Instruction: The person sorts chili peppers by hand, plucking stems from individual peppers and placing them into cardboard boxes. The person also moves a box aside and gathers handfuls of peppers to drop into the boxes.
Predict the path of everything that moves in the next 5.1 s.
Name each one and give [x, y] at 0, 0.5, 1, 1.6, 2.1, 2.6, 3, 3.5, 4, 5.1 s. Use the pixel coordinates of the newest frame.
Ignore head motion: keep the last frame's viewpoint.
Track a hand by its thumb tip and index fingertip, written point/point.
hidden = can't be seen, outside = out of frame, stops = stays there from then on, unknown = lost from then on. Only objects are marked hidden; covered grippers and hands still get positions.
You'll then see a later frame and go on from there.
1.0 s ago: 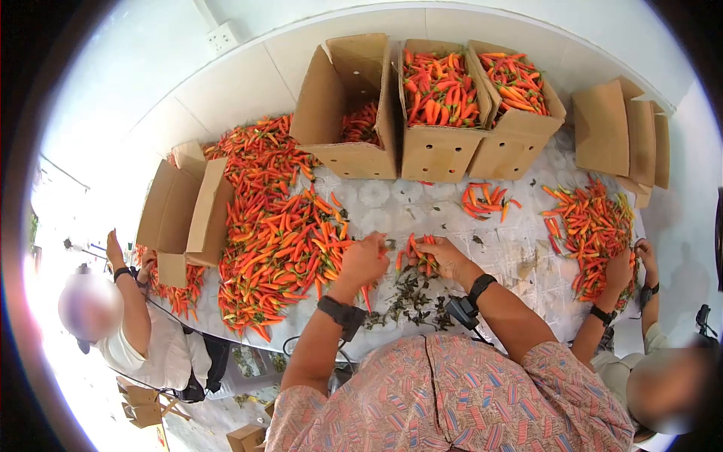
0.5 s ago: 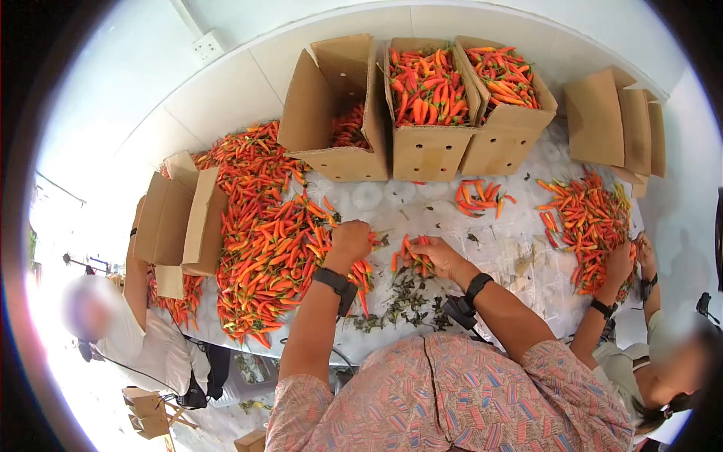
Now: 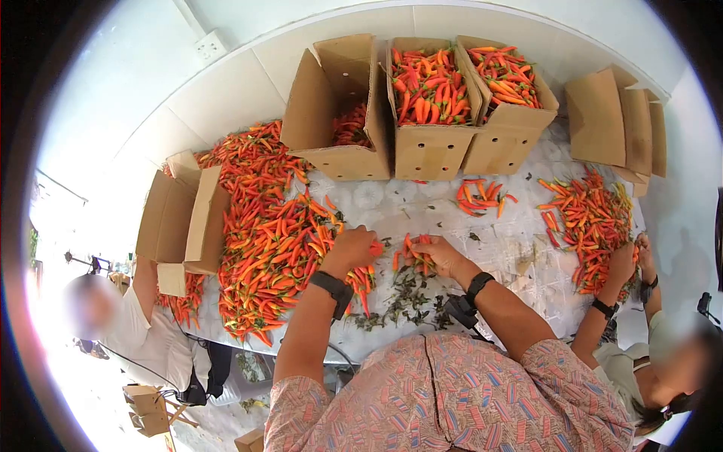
bunch of red-orange chili peppers: [418, 251] [416, 236] [401, 244] [392, 254] [400, 245] [394, 246] [381, 251] [388, 252] [376, 262] [384, 250]
bunch of chili peppers with green stems: [376, 246] [348, 226] [373, 249] [357, 253] [343, 250] [360, 230] [358, 227] [334, 284] [361, 295] [351, 278]
left hand: [369, 254]/[371, 241] [353, 234]/[343, 231] [366, 253]/[363, 249] [358, 261]/[348, 258] [346, 258]/[337, 255] [358, 241]/[348, 237] [358, 238]/[345, 236] [345, 290]/[345, 285] [372, 301]/[356, 298] [364, 285]/[355, 280]
right hand: [413, 246]/[407, 247] [408, 243]/[410, 245] [402, 253]/[411, 244] [390, 266]/[399, 258] [393, 255]/[400, 255] [385, 258]/[396, 260] [379, 264]/[390, 254] [384, 265]/[398, 257] [384, 272]/[386, 264] [382, 264]/[388, 261]

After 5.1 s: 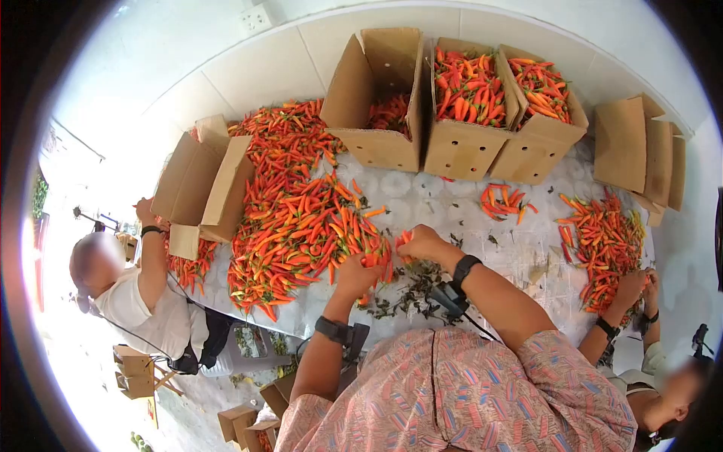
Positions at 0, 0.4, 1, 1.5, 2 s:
bunch of red-orange chili peppers: [404, 240] [407, 153] hidden hidden hidden
bunch of chili peppers with green stems: [369, 262] [361, 179] hidden hidden hidden
left hand: [381, 271]/[372, 265] [381, 184]/[382, 180] [353, 186]/[349, 179] [391, 279]/[381, 279] [400, 263]/[395, 263]
right hand: [401, 253]/[407, 251] [391, 160]/[393, 163] [392, 188]/[391, 185] [402, 282]/[401, 275] [396, 255]/[401, 260]

